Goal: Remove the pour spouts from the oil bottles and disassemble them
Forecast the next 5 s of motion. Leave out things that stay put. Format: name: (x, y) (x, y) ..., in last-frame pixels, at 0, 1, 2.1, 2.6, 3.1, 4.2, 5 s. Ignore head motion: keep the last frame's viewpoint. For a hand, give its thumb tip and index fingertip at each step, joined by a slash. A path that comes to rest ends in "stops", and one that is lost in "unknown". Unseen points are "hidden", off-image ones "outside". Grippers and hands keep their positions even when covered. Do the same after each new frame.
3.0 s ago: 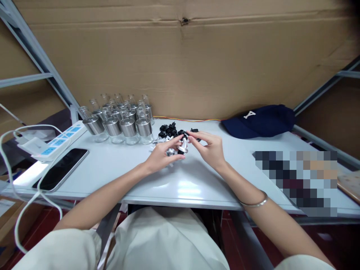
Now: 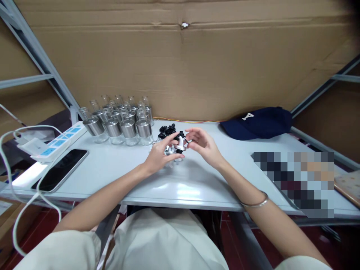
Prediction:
silver pour spout with black flip cap: (181, 143) (187, 137) (208, 130) (205, 139) (201, 140) (196, 148) (195, 149)
glass oil bottle with steel sleeve: (144, 129) (145, 130) (190, 169) (193, 168) (192, 170) stops
left hand: (183, 157)/(179, 133) (145, 118)/(141, 110) (197, 162)/(197, 149) (209, 164)/(206, 151) (191, 132)/(208, 151) (191, 142)/(194, 155) (192, 142)/(199, 148)
right hand: (186, 145)/(184, 136) (188, 138)/(185, 139) (214, 128)/(205, 130) (211, 135)/(201, 139) (206, 137)/(197, 142) (201, 148)/(196, 146) (201, 149)/(197, 152)

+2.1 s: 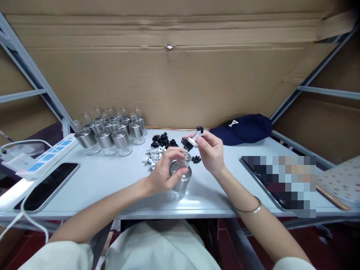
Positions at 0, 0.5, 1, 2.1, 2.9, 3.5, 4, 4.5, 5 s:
silver pour spout with black flip cap: (194, 139) (190, 148) (186, 149) (183, 157) (182, 158) (182, 159) (183, 158) (183, 159) (164, 168)
glass oil bottle with steel sleeve: (179, 177) (182, 176) (180, 179) (179, 179) (179, 181) (179, 181) (179, 182) (179, 182) (162, 194)
left hand: (185, 170)/(184, 158) (195, 171)/(193, 159) (176, 142)/(195, 159) (179, 151)/(182, 164) (178, 152)/(187, 156) (176, 152)/(180, 162) (175, 151)/(180, 163) (174, 153)/(179, 165) (153, 164)/(169, 169)
right hand: (198, 137)/(192, 139) (194, 145)/(187, 148) (190, 147)/(184, 151) (188, 156)/(183, 154) (187, 157)/(185, 160) (189, 158)/(185, 159) (189, 158)/(185, 158) (189, 160)/(186, 160) (165, 175)/(164, 166)

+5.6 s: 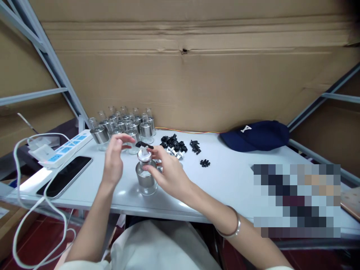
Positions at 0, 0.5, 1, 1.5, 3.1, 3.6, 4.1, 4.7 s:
silver pour spout with black flip cap: (144, 153) (148, 114) (141, 119) stops
glass oil bottle with steel sleeve: (146, 177) (145, 139) stops
left hand: (122, 138)/(129, 138) (133, 129)/(131, 120) (129, 129)/(126, 120) (144, 132)/(142, 122) unknown
right hand: (145, 167)/(144, 152) (146, 128)/(151, 118) (141, 129)/(143, 118) (155, 130)/(155, 127) (187, 157)/(187, 160) (187, 157)/(181, 151) (188, 160)/(182, 155) (190, 161)/(182, 158)

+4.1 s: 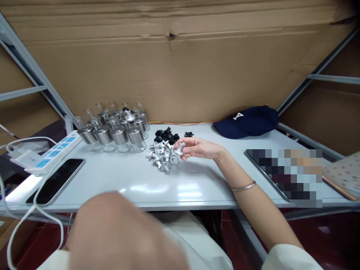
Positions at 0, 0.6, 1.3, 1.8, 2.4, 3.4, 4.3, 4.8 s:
small black spout insert: hidden hidden hidden hidden (193, 137) (185, 140) (186, 142) (184, 139)
left hand: (170, 264)/(186, 226) (183, 158)/(184, 144) (177, 148)/(178, 144) (178, 150)/(180, 147) (177, 151)/(182, 149) (182, 155)/(184, 148) (183, 158)/(186, 151) (181, 155)/(179, 148)
right hand: (183, 151)/(177, 148) (184, 153)/(177, 150) (203, 146)/(203, 148) (199, 144)/(202, 148) (194, 139)/(195, 141) (186, 138)/(182, 137) (188, 144)/(182, 143) (185, 133)/(183, 138)

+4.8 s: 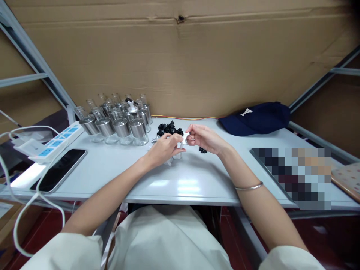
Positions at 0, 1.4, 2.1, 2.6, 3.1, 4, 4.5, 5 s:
silver pour spout body: (184, 139) (188, 130) (194, 126) (196, 123) (192, 129) (190, 133) (188, 134) (184, 137)
black spout stopper: hidden hidden hidden (187, 131) (184, 129) (184, 133) (183, 134) (181, 137)
left hand: (185, 151)/(183, 143) (171, 136)/(173, 135) (182, 134)/(183, 136) (185, 135)/(186, 130) (183, 131)/(183, 127) (186, 137)/(183, 133) (184, 137)/(181, 133) (185, 140)/(179, 137)
right hand: (191, 128)/(188, 133) (190, 123)/(192, 129) (198, 116)/(196, 124) (198, 119)/(204, 125) (195, 129)/(197, 128) (191, 134)/(199, 133) (188, 134)/(193, 134) (182, 139)/(181, 135)

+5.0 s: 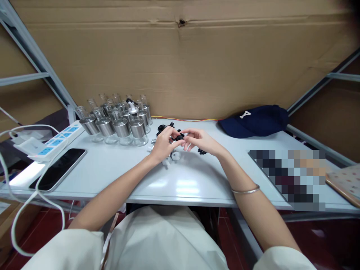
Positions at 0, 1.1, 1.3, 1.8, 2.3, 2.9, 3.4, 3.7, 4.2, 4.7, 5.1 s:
left hand: (184, 141)/(179, 138) (185, 142)/(181, 134) (183, 144)/(179, 135) (183, 145)/(175, 135) (184, 140)/(174, 130) (183, 137)/(176, 130) (184, 139)/(181, 130) (186, 145)/(183, 134) (183, 144)/(186, 137) (185, 146)/(190, 138) (182, 143)/(188, 136)
right hand: (181, 140)/(180, 136) (187, 143)/(181, 138) (186, 144)/(182, 140) (185, 146)/(182, 141) (183, 139)/(182, 134) (185, 135)/(180, 133) (183, 142)/(188, 132) (183, 144)/(187, 135) (185, 132)/(185, 134) (188, 129)/(188, 137) (195, 140)/(197, 141)

